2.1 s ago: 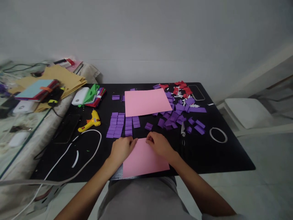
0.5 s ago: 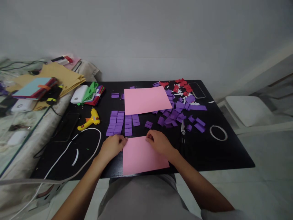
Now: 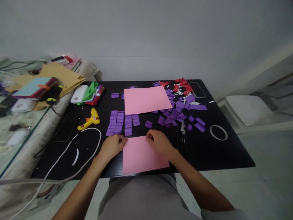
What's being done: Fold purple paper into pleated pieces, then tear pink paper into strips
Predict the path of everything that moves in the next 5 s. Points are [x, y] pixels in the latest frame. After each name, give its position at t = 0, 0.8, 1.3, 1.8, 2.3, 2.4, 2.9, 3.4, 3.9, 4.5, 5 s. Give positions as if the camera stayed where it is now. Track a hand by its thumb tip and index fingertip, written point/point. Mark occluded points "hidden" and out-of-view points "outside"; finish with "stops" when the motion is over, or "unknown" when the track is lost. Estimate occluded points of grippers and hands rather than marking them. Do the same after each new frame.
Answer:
left hand: [127, 138]/[123, 147] [127, 138]/[123, 147] [127, 138]/[123, 147] [127, 138]/[123, 147] [127, 137]/[123, 146] [127, 138]/[124, 146] [136, 150]/[138, 141] stops
right hand: [148, 139]/[147, 139] [148, 139]/[147, 139] [148, 138]/[144, 136] [148, 138]/[146, 138] [147, 139]/[143, 138] [144, 142]/[141, 141] [148, 144]/[144, 138] [156, 140]/[152, 136] stops

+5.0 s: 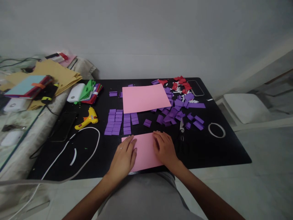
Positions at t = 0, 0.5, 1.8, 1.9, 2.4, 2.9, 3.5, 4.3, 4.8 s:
left hand: [135, 149]/[137, 140] [135, 149]/[137, 140] [135, 149]/[137, 140] [135, 149]/[137, 140] [135, 149]/[136, 140] [135, 148]/[137, 140] [134, 155]/[135, 142] [123, 156]/[123, 144] [122, 157]/[123, 144]
right hand: [155, 140]/[151, 135] [155, 140]/[151, 135] [155, 140]/[151, 135] [155, 140]/[151, 135] [155, 140]/[151, 135] [155, 140]/[151, 135] [159, 145]/[154, 141] [159, 143]/[155, 137] [161, 162]/[154, 144]

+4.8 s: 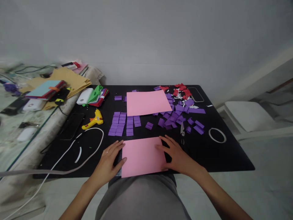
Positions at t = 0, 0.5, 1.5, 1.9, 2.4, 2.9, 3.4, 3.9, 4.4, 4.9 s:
pink paper sheet: [143, 157] [143, 157] [141, 149] [143, 142] [145, 130] [146, 134] [148, 144] [155, 167] [140, 158] [141, 155]
left hand: [124, 158]/[125, 145] [124, 158]/[126, 146] [128, 139]/[123, 143] [128, 132]/[126, 135] [129, 133]/[125, 130] [129, 136]/[127, 129] [132, 144]/[133, 145] [142, 144]/[142, 148] [126, 137]/[125, 142] [136, 151]/[138, 143]
right hand: [162, 166]/[155, 147] [161, 167]/[155, 147] [159, 134]/[158, 135] [168, 125]/[162, 131] [162, 132]/[168, 124] [163, 135]/[166, 129] [167, 134]/[166, 130] [147, 146]/[146, 148] [161, 139]/[161, 141] [159, 138]/[152, 135]

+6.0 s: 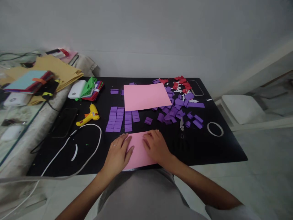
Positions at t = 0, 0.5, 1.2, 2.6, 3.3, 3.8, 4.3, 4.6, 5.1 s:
pink paper sheet: [141, 150] [142, 150] [144, 150] [141, 150] [142, 150] [142, 149] [145, 147] [155, 145] [161, 160]
left hand: [132, 147]/[132, 137] [132, 147]/[132, 137] [140, 142]/[139, 139] [120, 135]/[116, 144] [125, 140]/[121, 136] [125, 146]/[123, 141] [128, 143]/[126, 139] [130, 125]/[132, 121] [143, 121]/[140, 125]
right hand: [144, 140]/[143, 139] [145, 132]/[146, 135] [151, 131]/[152, 133] [149, 151]/[148, 147] [151, 158]/[151, 152] [156, 135]/[156, 128] [159, 136]/[153, 127] [169, 120]/[164, 119] [157, 125]/[156, 127]

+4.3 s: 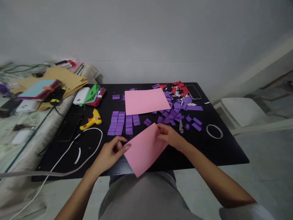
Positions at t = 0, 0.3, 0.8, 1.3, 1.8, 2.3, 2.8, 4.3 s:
pink paper sheet: [145, 149] [154, 146] [160, 161] [145, 158] [143, 160] [143, 159] [142, 157] [125, 155]
left hand: [129, 145]/[127, 142] [130, 127]/[133, 124] [142, 124]/[140, 128] [143, 128]/[140, 131] [141, 128]/[140, 131] [139, 130]/[139, 130] [136, 155]/[135, 140] [119, 147]/[117, 142]
right hand: [158, 138]/[152, 130] [167, 123]/[162, 122] [155, 127]/[155, 129] [144, 127]/[145, 129] [144, 128]/[143, 131] [146, 129]/[145, 128] [152, 148]/[151, 134] [160, 139]/[159, 128]

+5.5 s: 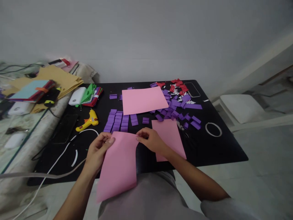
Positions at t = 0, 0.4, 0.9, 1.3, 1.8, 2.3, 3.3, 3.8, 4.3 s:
pink paper sheet: [119, 165] [127, 156] [128, 154] [129, 157] [127, 156] [127, 159] [128, 158] [131, 155] [132, 157]
left hand: [114, 138]/[112, 139] [129, 139]/[132, 131] [137, 139]/[134, 132] [135, 132]/[134, 132] [136, 132]/[134, 132] [139, 137]/[135, 137] [141, 140]/[137, 139] [139, 131]/[136, 133] [135, 129]/[133, 131]
right hand: [137, 137]/[136, 136] [136, 132]/[137, 133] [138, 131]/[138, 131] [137, 135]/[137, 131] [139, 135]/[139, 130] [140, 142]/[139, 135] [141, 145]/[142, 138] [141, 134]/[141, 131] [140, 133]/[142, 130]

